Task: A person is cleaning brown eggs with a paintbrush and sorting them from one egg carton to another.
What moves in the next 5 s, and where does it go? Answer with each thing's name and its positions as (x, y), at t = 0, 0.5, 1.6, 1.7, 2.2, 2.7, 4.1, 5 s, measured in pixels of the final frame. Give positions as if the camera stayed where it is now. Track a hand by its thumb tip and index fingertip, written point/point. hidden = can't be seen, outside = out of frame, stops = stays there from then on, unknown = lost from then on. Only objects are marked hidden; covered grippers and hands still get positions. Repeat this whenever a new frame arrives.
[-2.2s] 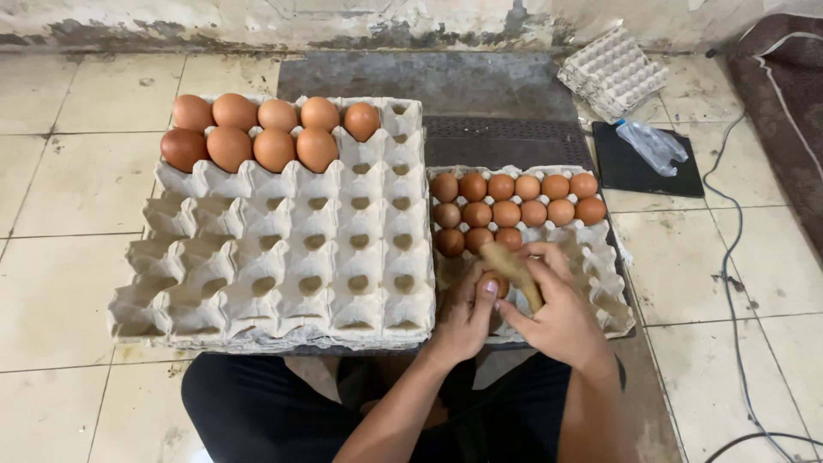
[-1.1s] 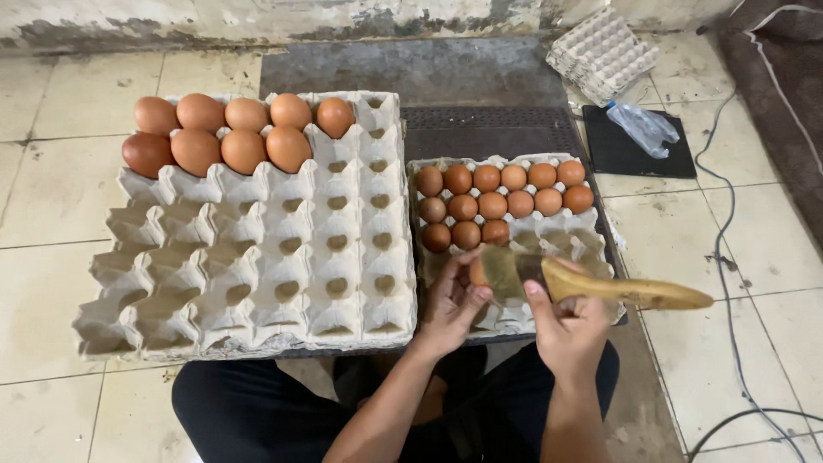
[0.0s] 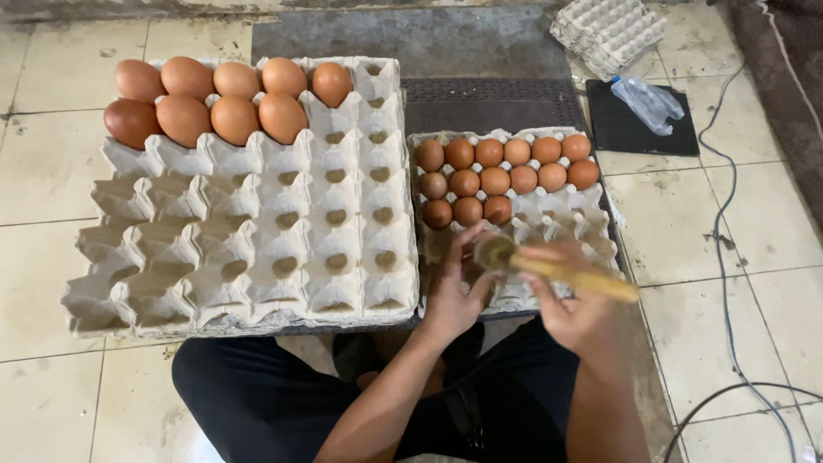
wooden-handled paintbrush: (553, 268) (617, 258) (608, 269) (590, 278) (578, 281) (579, 281) (586, 297) (572, 295)
left hand: (502, 272)/(484, 221) (503, 273)/(487, 232) (485, 273)/(477, 231) (482, 271)/(477, 228) (481, 274)/(477, 231) (478, 273)/(473, 230) (492, 279)/(478, 240) (475, 272)/(474, 229)
right hand: (523, 274)/(520, 257) (567, 252)/(582, 240) (542, 281)/(553, 263) (528, 283)/(538, 267) (521, 276)/(527, 264) (525, 278)/(528, 268) (524, 287)/(527, 279) (511, 287)/(518, 277)

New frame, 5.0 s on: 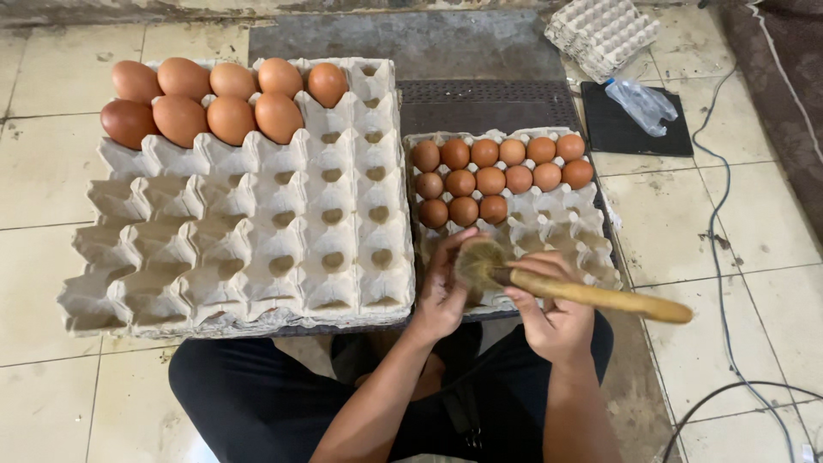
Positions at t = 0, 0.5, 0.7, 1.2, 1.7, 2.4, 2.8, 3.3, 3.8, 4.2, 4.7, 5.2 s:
wooden-handled paintbrush: (566, 289) (579, 274) (577, 271) (567, 274) (556, 259) (539, 182) (533, 184) (350, 35) (293, 38) (498, 196) (499, 240) (557, 209)
brown egg: (473, 260) (474, 249) (474, 253) (470, 255) (483, 258) (528, 205) (523, 205) stops
brown egg: (327, 84) (327, 84) (327, 84) (327, 84) (327, 84) (327, 84) (327, 84) (327, 84) (315, 69) (481, 220) (470, 267) (464, 242)
left hand: (470, 269)/(469, 226) (469, 266)/(468, 223) (474, 266)/(472, 224) (471, 267)/(472, 226) (488, 277)/(467, 241) (498, 276)/(481, 253) (497, 276)/(482, 254) (497, 278)/(493, 267) (497, 279)/(494, 263) (451, 270)/(448, 223) (459, 250)/(476, 260) (475, 252)/(460, 209)
right hand: (506, 283)/(513, 273) (523, 262)/(530, 256) (522, 260)/(528, 254) (513, 273)/(518, 265) (519, 262)/(517, 250) (523, 222)/(546, 191) (524, 221)/(539, 199) (352, 89)/(357, 32) (310, 88)/(310, 62) (476, 245)/(459, 179) (494, 276)/(488, 241) (515, 241)/(523, 207)

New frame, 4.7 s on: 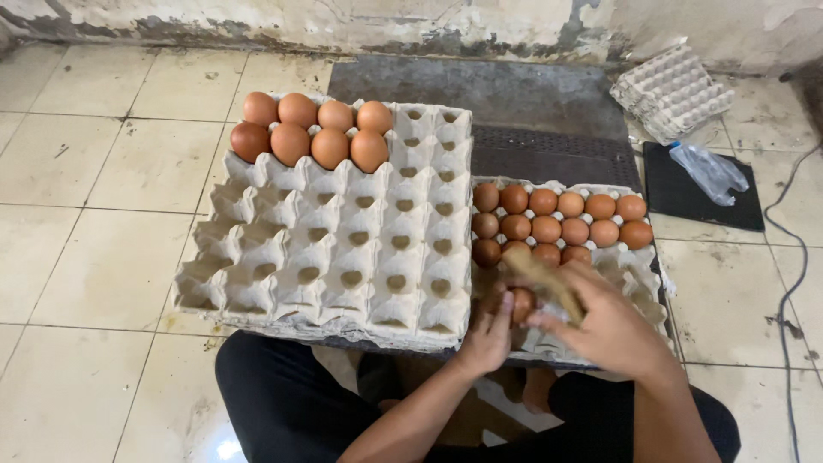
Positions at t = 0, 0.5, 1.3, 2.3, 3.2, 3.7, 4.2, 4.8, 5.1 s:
wooden-handled paintbrush: (550, 283) (615, 261) (604, 303) (598, 329) (600, 332) (612, 326) (626, 318) (613, 324) (615, 324)
brown egg: (518, 305) (516, 280) (522, 292) (512, 286) (516, 285) (522, 281) stops
left hand: (510, 287)/(525, 299) (526, 291)/(516, 248) (534, 309)/(525, 274) (498, 293)/(519, 270) (510, 293)/(518, 261) (525, 296)/(529, 259) (530, 306)/(521, 268) (521, 300)/(515, 261) (523, 302)/(517, 264)
right hand: (541, 318)/(539, 282) (568, 286)/(580, 255) (560, 312)/(551, 289) (536, 317)/(537, 294) (533, 310)/(534, 291) (543, 308)/(543, 290) (559, 307)/(554, 294) (549, 316)/(545, 297) (559, 312)/(556, 305)

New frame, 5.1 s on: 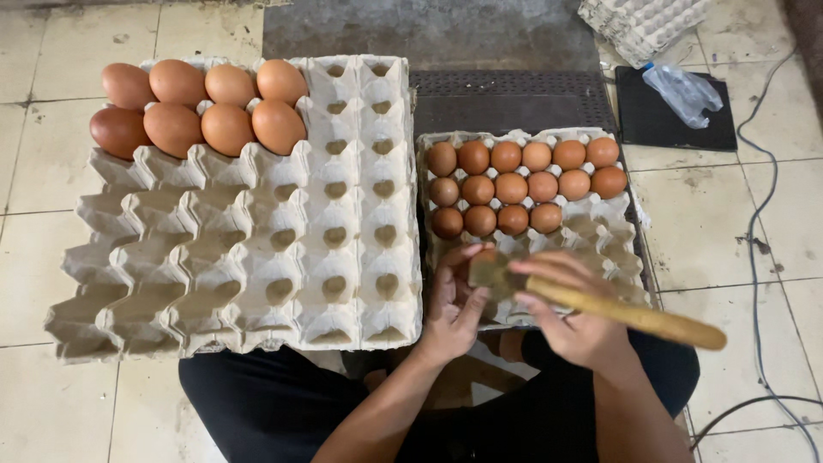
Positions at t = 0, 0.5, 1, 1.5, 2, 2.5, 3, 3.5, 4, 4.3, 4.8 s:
wooden-handled paintbrush: (585, 301) (579, 321) (585, 318) (588, 308) (590, 321) (592, 318) (588, 322) (591, 309) (605, 303) (563, 327) (608, 234)
brown egg: (486, 266) (489, 270) (490, 272) (486, 268) (482, 268) (488, 267) (483, 269) (482, 268) (479, 270) (488, 273) (574, 224)
left hand: (485, 284)/(475, 243) (481, 284)/(479, 241) (490, 289)/(475, 239) (488, 288)/(482, 244) (481, 287)/(470, 249) (482, 285)/(470, 249) (480, 282)/(475, 240) (482, 286)/(473, 239) (478, 292)/(464, 253) (476, 292)/(464, 255) (471, 294)/(491, 258)
right hand: (525, 292)/(521, 285) (510, 304)/(505, 302) (528, 275)/(522, 279) (532, 289)/(519, 281) (511, 312)/(505, 298) (512, 303)/(510, 287) (515, 303)/(515, 307) (520, 291)/(528, 301) (531, 274)/(538, 274) (537, 311)/(530, 272) (560, 248)/(598, 214)

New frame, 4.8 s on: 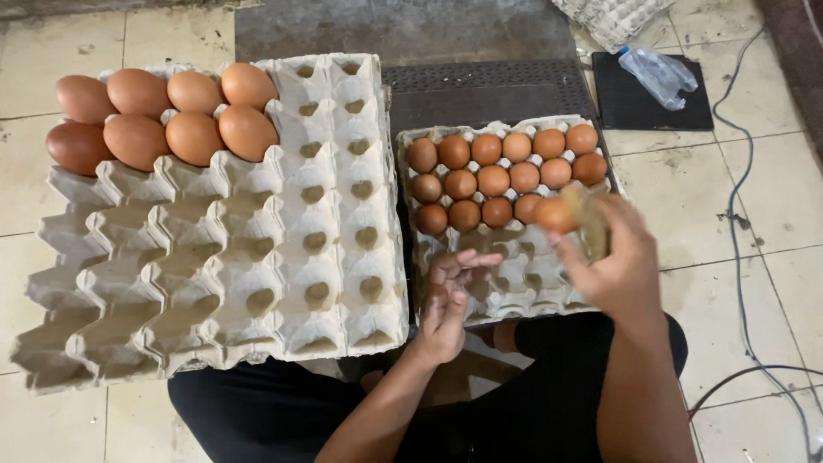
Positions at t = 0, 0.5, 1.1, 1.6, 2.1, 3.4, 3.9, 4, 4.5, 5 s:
wooden-handled paintbrush: (589, 221) (571, 193) (512, 139) (181, 126) (488, 205) (578, 267) (592, 262) (593, 273) (601, 285) (577, 297)
brown egg: (247, 132) (247, 132) (247, 132) (250, 136) (467, 219) (475, 264) (470, 261) (471, 261) stops
left hand: (456, 291)/(475, 253) (464, 290)/(481, 269) (484, 292)/(492, 283) (487, 294)/(495, 289) (440, 303)/(447, 244) (485, 286)/(466, 241) (480, 284)/(459, 236) (482, 283)/(451, 233) (484, 283)/(464, 244) (487, 281)/(466, 236)
right hand: (543, 238)/(578, 202) (560, 223)/(574, 195) (470, 167)/(476, 129) (238, 162)/(229, 126) (464, 255)/(459, 181) (513, 276)/(515, 237) (516, 271)/(521, 245) (510, 273)/(513, 246) (524, 274)/(523, 258) (516, 285)/(516, 282)

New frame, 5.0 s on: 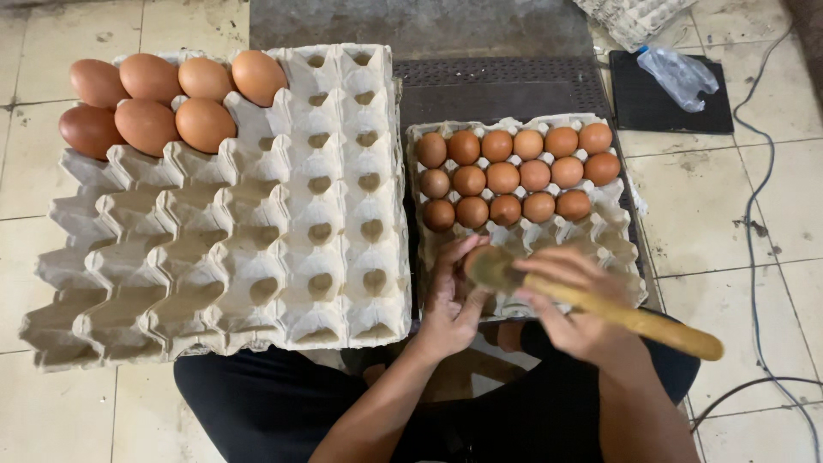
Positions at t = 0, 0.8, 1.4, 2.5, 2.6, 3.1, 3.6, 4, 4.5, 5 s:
wooden-handled paintbrush: (585, 300) (608, 290) (599, 284) (587, 288) (591, 277) (593, 299) (602, 301) (628, 276) (606, 289) (591, 312)
left hand: (494, 280)/(474, 233) (493, 287)/(480, 244) (474, 286)/(461, 236) (474, 287)/(461, 245) (481, 291)/(464, 250) (483, 287)/(471, 241) (484, 291)/(471, 244) (485, 295)/(464, 248) (477, 287)/(463, 244) (472, 287)/(461, 239)
right hand: (523, 285)/(522, 281) (529, 280)/(526, 261) (526, 276)/(522, 261) (530, 275)/(521, 277) (536, 253)/(539, 239) (525, 284)/(519, 277) (524, 281)/(520, 261) (548, 256)/(552, 236) (528, 276)/(530, 256) (512, 298)/(510, 283)

